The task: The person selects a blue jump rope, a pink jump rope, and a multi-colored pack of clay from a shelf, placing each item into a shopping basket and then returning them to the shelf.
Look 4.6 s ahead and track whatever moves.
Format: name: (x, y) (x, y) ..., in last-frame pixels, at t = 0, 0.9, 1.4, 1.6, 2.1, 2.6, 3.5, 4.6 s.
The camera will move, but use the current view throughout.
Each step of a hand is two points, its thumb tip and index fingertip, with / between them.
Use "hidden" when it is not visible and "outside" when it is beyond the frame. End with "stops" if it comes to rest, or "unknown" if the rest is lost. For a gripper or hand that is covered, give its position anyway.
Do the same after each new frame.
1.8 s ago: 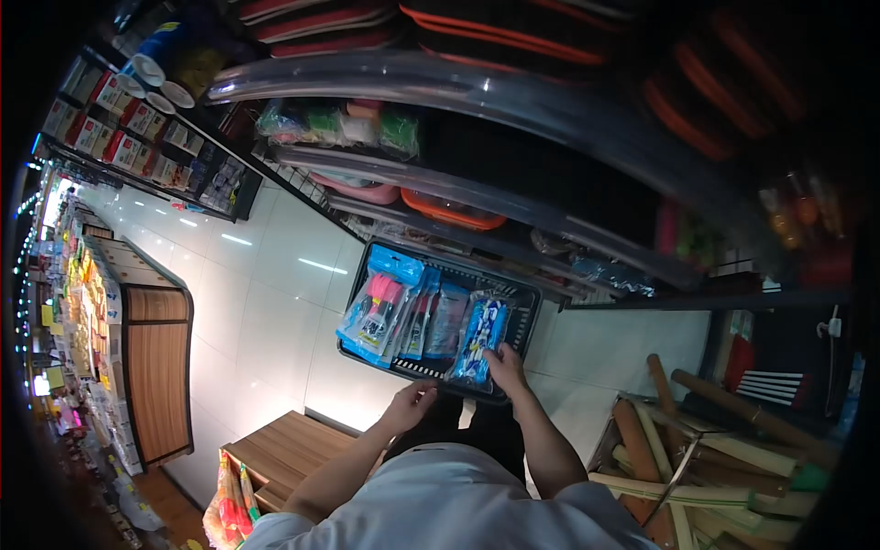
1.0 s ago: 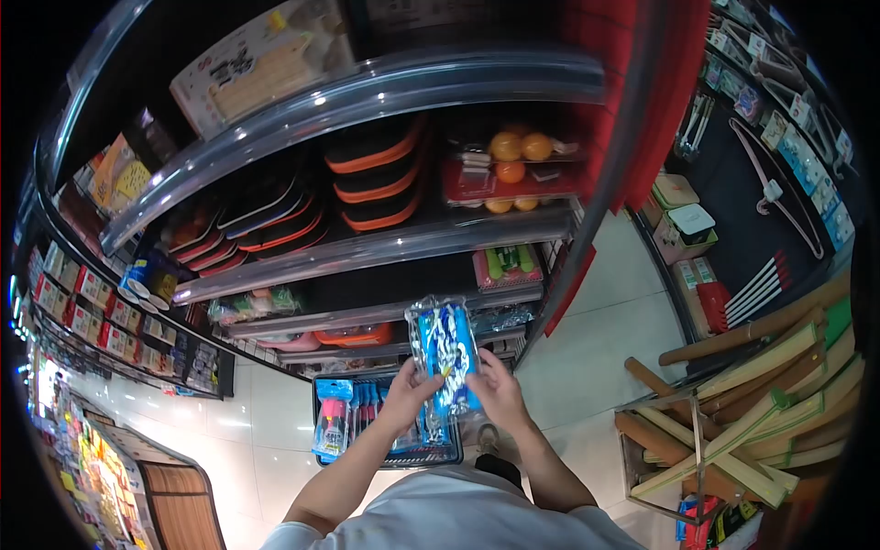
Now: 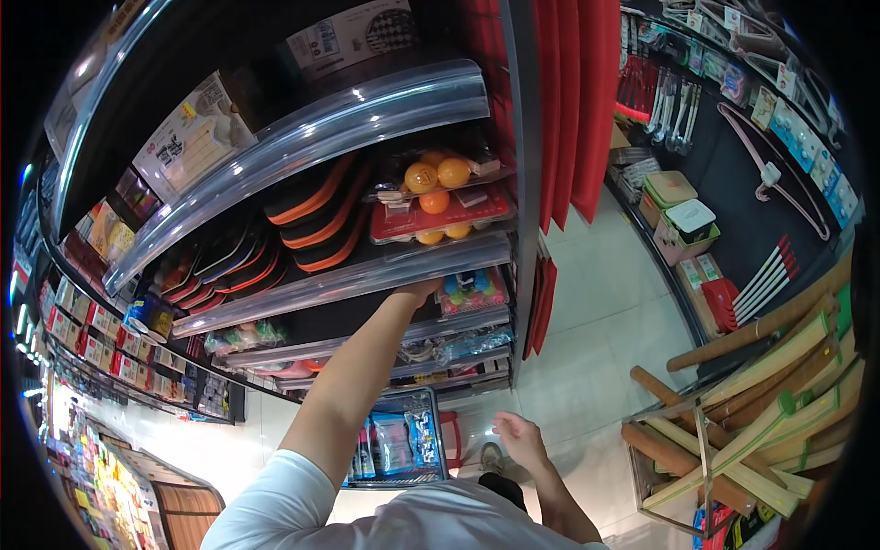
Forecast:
blue beaded jump rope in clear bag: (419, 437) (419, 437) (419, 437) (419, 437) (413, 433) (423, 437) (381, 447) (412, 330)
left hand: (445, 256)/(443, 254) (446, 281)/(440, 267) (379, 411)/(369, 396) (373, 451)/(365, 440) (376, 484)/(372, 475) (374, 489)/(370, 478) (360, 456)/(371, 452) (401, 332)/(402, 320)
right hand: (500, 422)/(498, 415) (484, 434)/(484, 426) (455, 439)/(456, 432) (433, 444)/(433, 439) (406, 443)/(417, 437) (415, 440)/(432, 436) (379, 447)/(385, 438) (471, 390)/(469, 379)

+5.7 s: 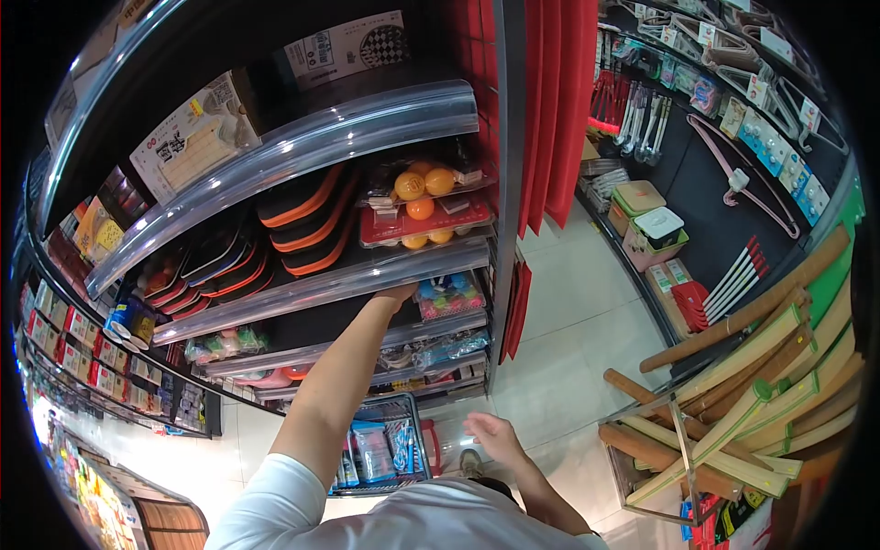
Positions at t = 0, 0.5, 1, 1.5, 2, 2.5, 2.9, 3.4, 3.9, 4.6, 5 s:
light blue and white jump rope: (401, 446) (401, 446) (401, 446) (401, 446) (401, 446) (408, 446) (414, 443) (409, 441) (396, 442) (357, 432) (389, 382)
left hand: (418, 264)/(408, 253) (424, 269)/(413, 257) (427, 266)/(418, 254) (372, 354)/(369, 341) (355, 476)/(350, 469) (358, 496)/(353, 485) (360, 495)/(355, 484) (362, 495)/(357, 484) (364, 491)/(357, 482) (345, 435)/(353, 422) (388, 383)/(383, 368)
right hand: (472, 422)/(468, 416) (470, 424)/(466, 419) (466, 426)/(463, 421) (447, 440)/(444, 437) (391, 449)/(394, 447) (406, 457)/(418, 453) (402, 455)/(426, 444) (398, 452)/(421, 438) (387, 449)/(402, 442) (359, 448)/(367, 431) (391, 401)/(394, 383)

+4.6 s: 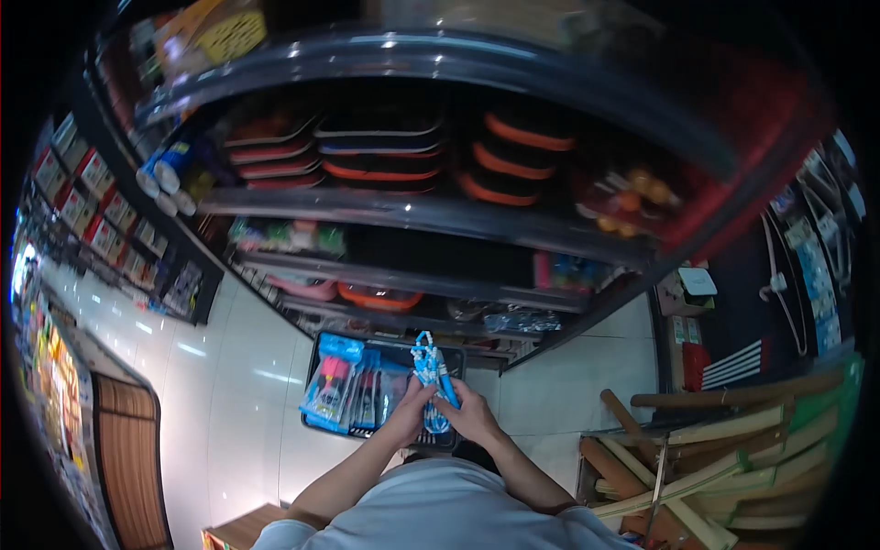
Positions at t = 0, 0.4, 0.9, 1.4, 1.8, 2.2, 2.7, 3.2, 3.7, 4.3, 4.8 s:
light blue and white jump rope: (432, 381) (504, 341) (562, 284) (560, 271) (561, 268) (565, 269) (569, 268) (573, 266) (574, 268) (574, 268) hidden
left hand: (431, 384)/(436, 371) (520, 344)/(506, 326) (583, 270)/(572, 256) (581, 241)/(569, 227) (576, 236)/(566, 223) (578, 228)/(567, 215) (570, 277)/(562, 259) (575, 278)/(563, 266) (564, 286)/(553, 250) (428, 416)/(410, 398) (330, 407)/(301, 405)
right hand: (437, 401)/(445, 383) (519, 364)/(519, 345) (581, 278)/(581, 276) (584, 254)/(590, 241) (595, 251)/(596, 239) (603, 264)/(600, 255) (596, 279)/(597, 270) (598, 278)/(611, 260) (600, 331)/(602, 315) (530, 375)/(524, 370) (469, 403)/(469, 399)

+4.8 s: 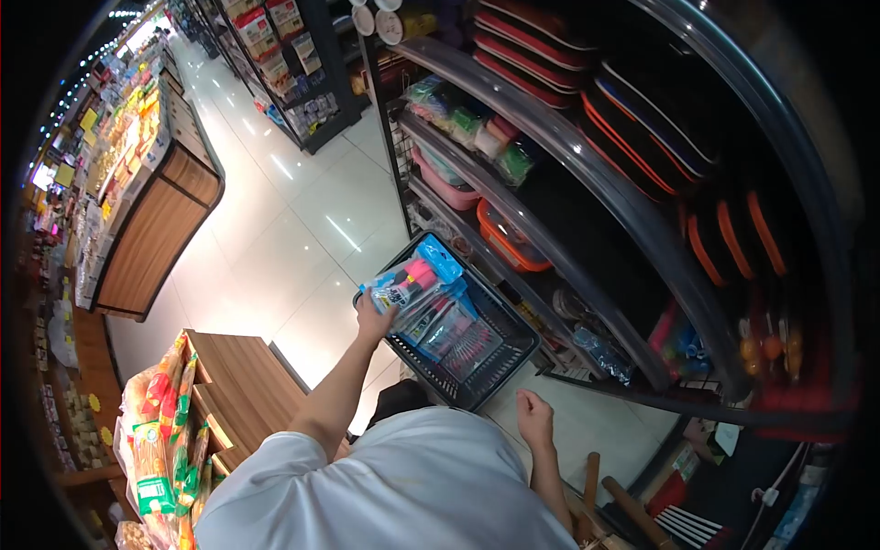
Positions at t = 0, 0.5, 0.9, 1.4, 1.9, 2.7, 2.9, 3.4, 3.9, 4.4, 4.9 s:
pink jump rope in blue pouch: (411, 282) (406, 280) (406, 290) (504, 345) (506, 360) (541, 333) (576, 306) (631, 301) (632, 304) (642, 294) (642, 294)
left hand: (393, 307)/(366, 286) (386, 302)/(381, 299) (394, 302)/(399, 284) (428, 375)/(453, 342) (453, 372)/(474, 350) (509, 347)/(514, 339) (555, 319)/(554, 312) (644, 276)/(638, 269) (640, 274)/(644, 265) (564, 312)/(575, 291) (402, 330)/(389, 289)
right hand: (521, 395)/(522, 391) (465, 382)/(469, 378) (446, 370)/(450, 369) (472, 373)/(479, 360) (496, 399)/(501, 385) (529, 385)/(539, 364) (547, 385)/(553, 369) (565, 401)/(564, 393) (559, 399)/(558, 394) (518, 399)/(518, 394) (475, 392)/(477, 388)

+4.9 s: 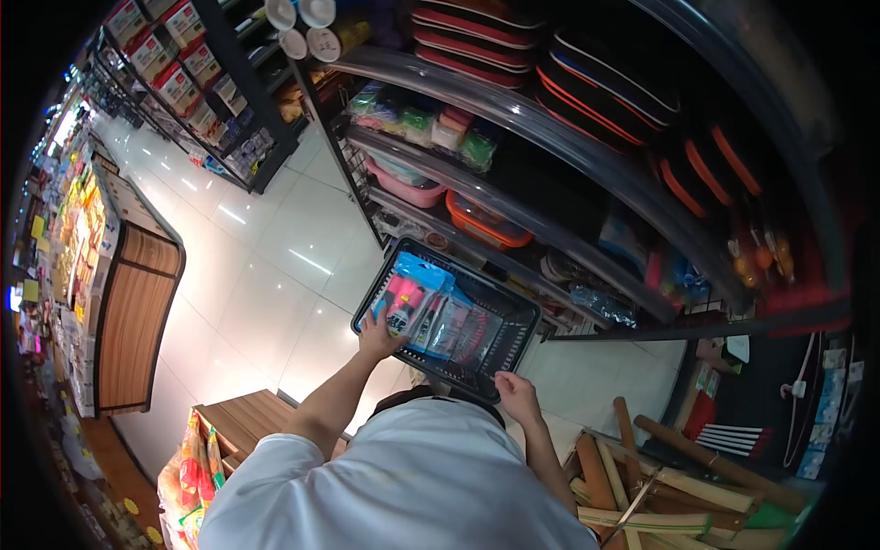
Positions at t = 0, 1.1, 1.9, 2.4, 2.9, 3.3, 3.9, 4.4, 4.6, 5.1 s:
pink jump rope in blue pouch: (406, 298) (515, 317) (572, 300) (612, 250) (613, 246) (622, 250) (631, 244) stops
left hand: (408, 341)/(383, 305) (448, 352)/(439, 303) (549, 337)/(549, 316) (620, 243)/(614, 240) (633, 213)/(623, 199) (634, 230)/(617, 213) (408, 314)/(394, 290) (399, 332)/(381, 305) (404, 335)/(386, 304) (408, 324)/(405, 318)
right hand: (499, 378)/(499, 374) (510, 357)/(510, 337) (576, 346)/(581, 328) (630, 323)/(629, 311) (584, 362)/(581, 355) (580, 358)/(577, 351) (513, 371)/(513, 366) (486, 379)/(488, 375) (484, 381)/(488, 377) (483, 371)/(486, 367)

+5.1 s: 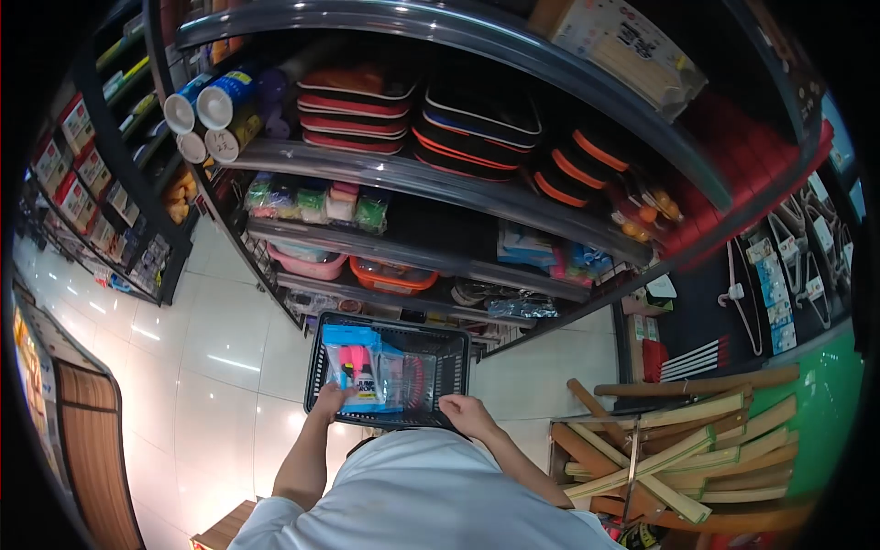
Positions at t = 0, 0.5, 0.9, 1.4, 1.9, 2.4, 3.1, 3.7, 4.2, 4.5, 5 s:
pink jump rope in blue pouch: (355, 366) (430, 339) (498, 291) (531, 249) stops
pink jump rope in blue pouch: hidden (360, 369) (360, 369) (360, 369) (360, 369) (360, 369) (353, 364) (354, 367) (399, 370) (464, 358) (490, 328)
left hand: (357, 390)/(352, 386) (429, 377)/(426, 362) (486, 324)/(481, 305) (525, 234)/(517, 225) (528, 228)/(520, 215) (518, 232)/(508, 226) (355, 398)/(330, 382) (361, 397)/(331, 382) (409, 393)/(395, 390) (466, 395)/(450, 383) (477, 367)/(464, 348)
right hand: (442, 405)/(442, 400) (451, 382)/(447, 373) (523, 334)/(520, 318) (563, 299)/(564, 284) (521, 365)/(519, 356) (506, 368)/(502, 361) (466, 400)/(465, 394) (476, 414)/(476, 409) (479, 402)/(473, 399) (478, 398)/(470, 390) (513, 371)/(506, 362)

